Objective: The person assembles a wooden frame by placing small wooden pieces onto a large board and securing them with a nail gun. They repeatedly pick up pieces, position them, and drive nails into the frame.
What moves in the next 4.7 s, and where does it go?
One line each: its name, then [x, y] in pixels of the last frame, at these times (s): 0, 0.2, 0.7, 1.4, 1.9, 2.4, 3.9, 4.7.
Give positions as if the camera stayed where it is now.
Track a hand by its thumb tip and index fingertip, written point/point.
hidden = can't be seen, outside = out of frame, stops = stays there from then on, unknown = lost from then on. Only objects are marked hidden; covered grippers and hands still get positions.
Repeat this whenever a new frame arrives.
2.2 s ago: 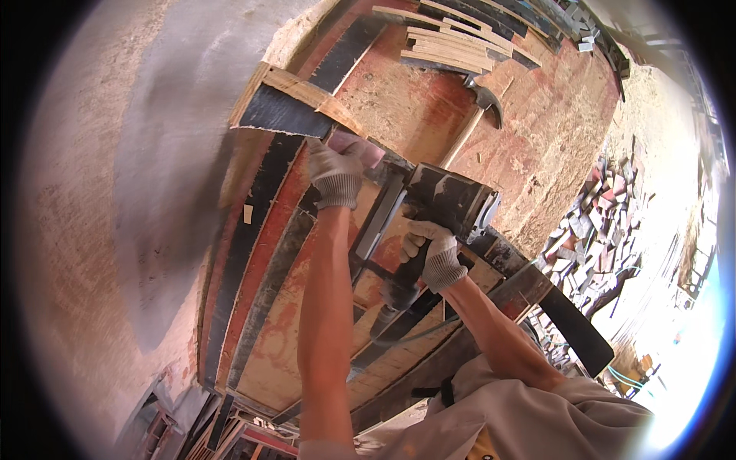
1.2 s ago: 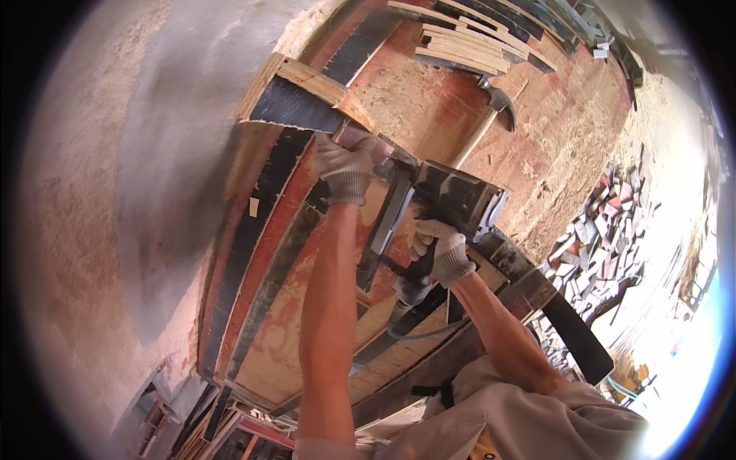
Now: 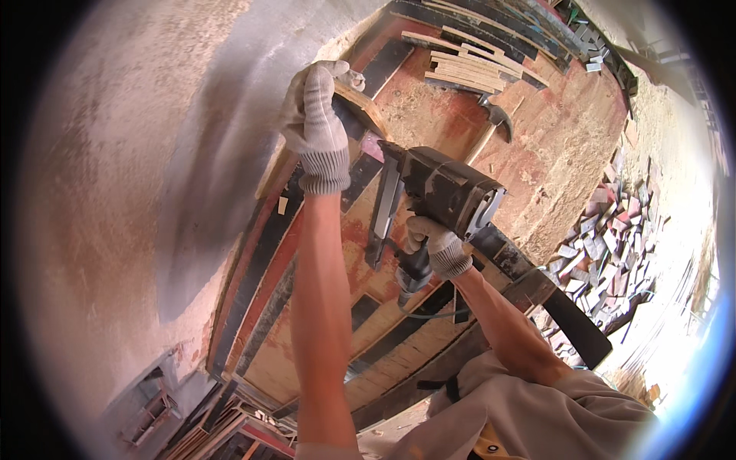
pneumatic nail gun: [435, 201] [497, 211] hidden [603, 205] [561, 211] [533, 212] [545, 222] [573, 195]
small dark plywood block: hidden hidden [458, 280] [504, 256] [512, 263] [513, 260] [517, 270] [517, 270]
left hand: [309, 70]/[331, 60] [334, 129]/[321, 121] [473, 288]/[450, 287] [507, 256]/[503, 262] [514, 261]/[508, 269] [520, 265]/[520, 263] [591, 334]/[587, 325] [567, 336]/[563, 323]
right hand: [410, 220]/[419, 236] [471, 250]/[469, 269] [707, 321]/[707, 328] [604, 240]/[606, 246] [570, 243]/[572, 238] [550, 242]/[555, 244] [581, 252]/[585, 249] [599, 242]/[605, 240]

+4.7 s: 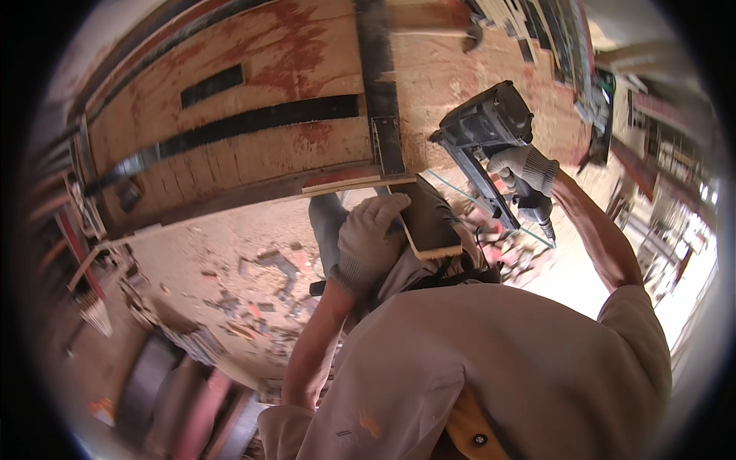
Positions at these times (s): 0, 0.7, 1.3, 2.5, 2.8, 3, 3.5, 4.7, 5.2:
pneumatic nail gun: [489, 132] [429, 306] [394, 298] [122, 227] [140, 166] [138, 171] [132, 189] stops
short black plywood strip: [212, 85] [212, 85] [212, 85] [212, 85] [212, 85] [212, 85] [215, 89] [103, 144] [103, 144]
left hand: [398, 227]/[404, 202] [389, 194]/[373, 171] [409, 203]/[416, 184] [156, 226]/[151, 216] [153, 238]/[150, 219] [136, 234]/[141, 222] [85, 168]/[83, 168] [88, 130]/[87, 130] [90, 128]/[89, 128]
right hand: [490, 168]/[498, 171] [410, 310]/[405, 317] [370, 310]/[367, 307] [149, 218]/[148, 195] [166, 172]/[169, 152] [158, 189]/[169, 164] [209, 98]/[217, 87] [103, 121]/[105, 102] [103, 121]/[105, 102]

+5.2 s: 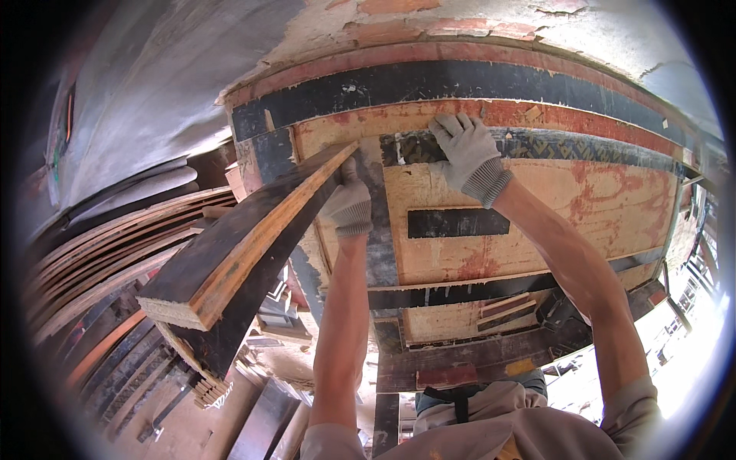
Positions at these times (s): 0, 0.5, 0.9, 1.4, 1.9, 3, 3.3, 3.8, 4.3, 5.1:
pneumatic nail gun: [559, 316] [559, 316] [559, 316] [559, 316] [559, 316] [577, 297] [586, 291] [434, 193] [427, 195] [540, 182]
short black plywood strip: [458, 223] [458, 223] [458, 223] [454, 221] [409, 153] [390, 146] [398, 152] [375, 165] [376, 163] [413, 152]
left hand: [353, 157]/[332, 150] [353, 154]/[333, 146] [364, 154]/[346, 141] [361, 156]/[333, 141] [387, 171]/[338, 148] [353, 165]/[317, 155] [348, 182]/[310, 174] [376, 172]/[338, 160] [370, 175]/[342, 160] [387, 170]/[322, 162]
right hand: [433, 164]/[438, 124] [396, 171]/[393, 130] [397, 166]/[390, 133] [457, 237]/[450, 193] [421, 163]/[400, 142] [567, 310]/[584, 291] [540, 300]/[539, 278] [412, 225]/[417, 236] [410, 223]/[420, 237] [520, 200]/[519, 204]

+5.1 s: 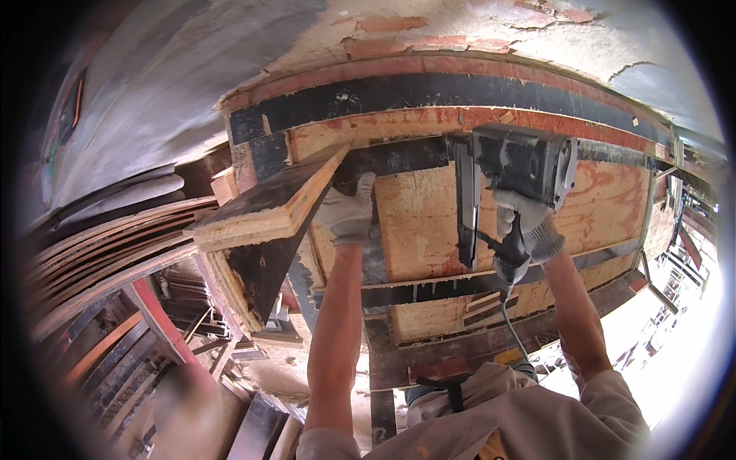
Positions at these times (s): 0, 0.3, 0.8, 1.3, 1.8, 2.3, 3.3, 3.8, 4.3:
pneumatic nail gun: [514, 175] [519, 163] [521, 164] [512, 179] [512, 190] [440, 198] [552, 316] [558, 310] [532, 303]
black patterned plywood block: [490, 313] [490, 313] [490, 313] [490, 313] [490, 313] [490, 313] [490, 313] [451, 270] [461, 262]
red plywood block: [484, 302] [484, 302] [484, 302] [484, 302] [484, 302] [485, 302] [486, 300] [413, 262] [416, 263]
left hand: [375, 173]/[314, 166] [375, 174]/[314, 167] [373, 174]/[315, 165] [370, 175]/[316, 164] [371, 172]/[318, 162] [348, 175]/[322, 159] [476, 314]/[475, 296] [431, 279]/[425, 277] [449, 260]/[461, 241]
right hand: [497, 195]/[496, 199] [509, 178]/[501, 182] [503, 184]/[498, 187] [487, 202]/[491, 210] [488, 210]/[490, 218] [429, 223]/[433, 235] [539, 323]/[546, 310] [544, 303]/[547, 297] [527, 299]/[530, 290]

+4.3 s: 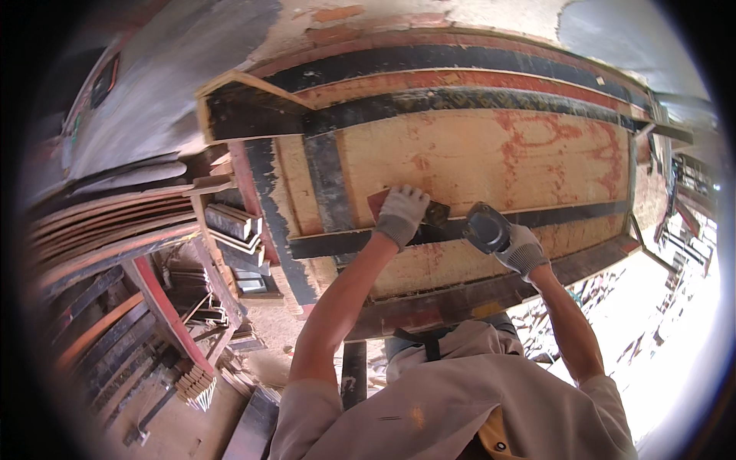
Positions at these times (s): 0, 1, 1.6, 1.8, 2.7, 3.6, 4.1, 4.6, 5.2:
pneumatic nail gun: [489, 230] [495, 222] [463, 219] [413, 206] [360, 204] [369, 184] [345, 173] [351, 171] [460, 223]
black patterned plywood block: [425, 210] [312, 126] [316, 118] [317, 118] [318, 117] [317, 115] [314, 114] [315, 112] [314, 124]
left hand: [415, 211]/[425, 193] [334, 134]/[305, 139] [328, 134]/[307, 111] [330, 130]/[310, 110] [322, 136]/[300, 120] [322, 133]/[307, 112] [311, 119]/[302, 113] [321, 120]/[307, 107] [328, 154]/[302, 134]
right hand: [495, 243]/[500, 236] [493, 240]/[500, 233] [462, 230]/[462, 202] [422, 216]/[420, 183] [381, 215]/[376, 188] [399, 204]/[380, 150] [373, 184]/[360, 142] [378, 186]/[373, 150] [458, 241]/[468, 196]

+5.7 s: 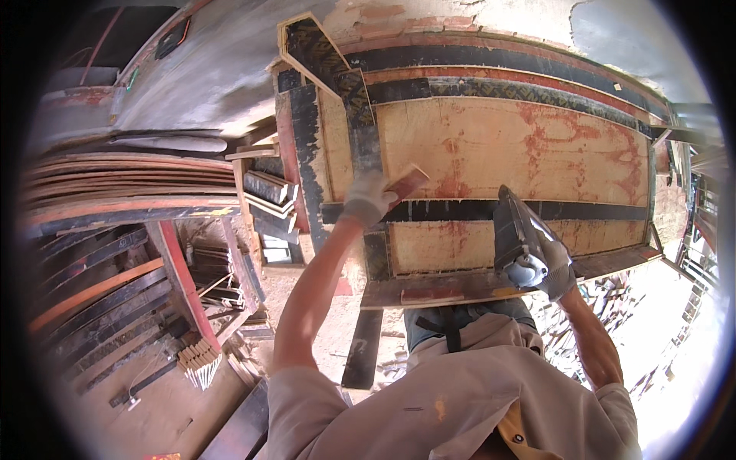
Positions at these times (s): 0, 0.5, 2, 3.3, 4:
pneumatic nail gun: [529, 247] [490, 232] [405, 222] [390, 246] [391, 247]
red plywood block: [404, 186] [380, 274] [380, 275] [350, 298] [350, 298]
left hand: [393, 197]/[386, 195] [377, 270]/[372, 276] [374, 274]/[372, 279] [342, 352]/[348, 342] [336, 352]/[358, 344]
right hand: [516, 254]/[525, 236] [483, 255]/[479, 236] [416, 246]/[421, 249] [418, 266]/[424, 264] [421, 268]/[425, 265]

